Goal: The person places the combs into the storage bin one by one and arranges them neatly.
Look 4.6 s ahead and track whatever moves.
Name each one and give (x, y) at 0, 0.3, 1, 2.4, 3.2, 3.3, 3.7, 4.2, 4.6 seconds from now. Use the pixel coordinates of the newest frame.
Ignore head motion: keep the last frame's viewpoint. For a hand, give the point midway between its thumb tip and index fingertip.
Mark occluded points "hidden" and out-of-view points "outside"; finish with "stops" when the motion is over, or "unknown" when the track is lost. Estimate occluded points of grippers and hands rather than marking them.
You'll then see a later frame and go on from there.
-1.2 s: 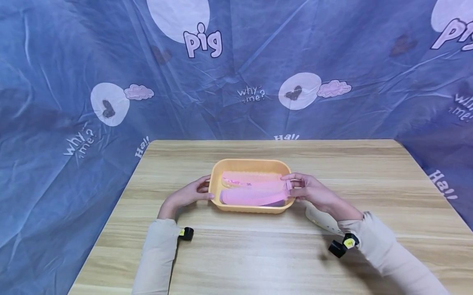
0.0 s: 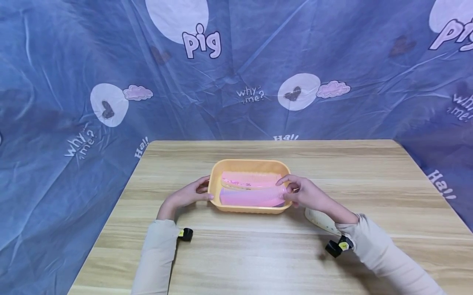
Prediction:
right hand: (285, 193) (287, 190) (284, 191) (307, 186) (346, 204) (350, 208) (370, 220) (380, 232) (382, 239)

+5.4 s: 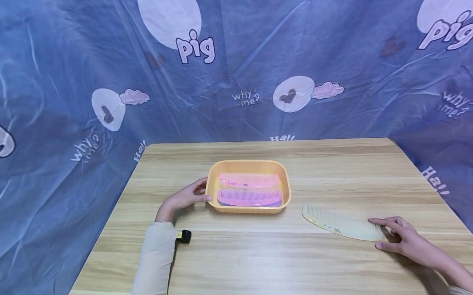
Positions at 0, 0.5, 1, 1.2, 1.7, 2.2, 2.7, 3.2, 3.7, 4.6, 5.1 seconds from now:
translucent pale yellow comb: (342, 224) (342, 224) (345, 224) (346, 224) (351, 222) (356, 212) (354, 198) (336, 190) (317, 185) (277, 184) (266, 189)
right hand: (380, 235) (378, 235) (383, 234) (384, 233) (397, 229) (405, 219) (404, 206) (383, 193) (360, 187) (314, 181) (299, 183)

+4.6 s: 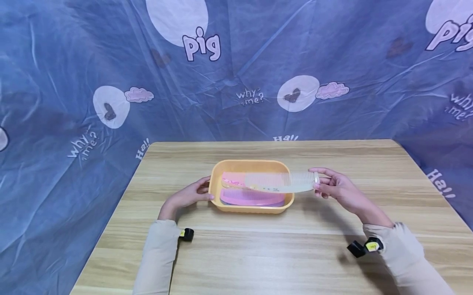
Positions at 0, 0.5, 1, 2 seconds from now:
translucent pale yellow comb: (281, 183) (269, 188) (256, 193) hidden
right hand: (318, 181) (302, 183) (290, 186) unknown

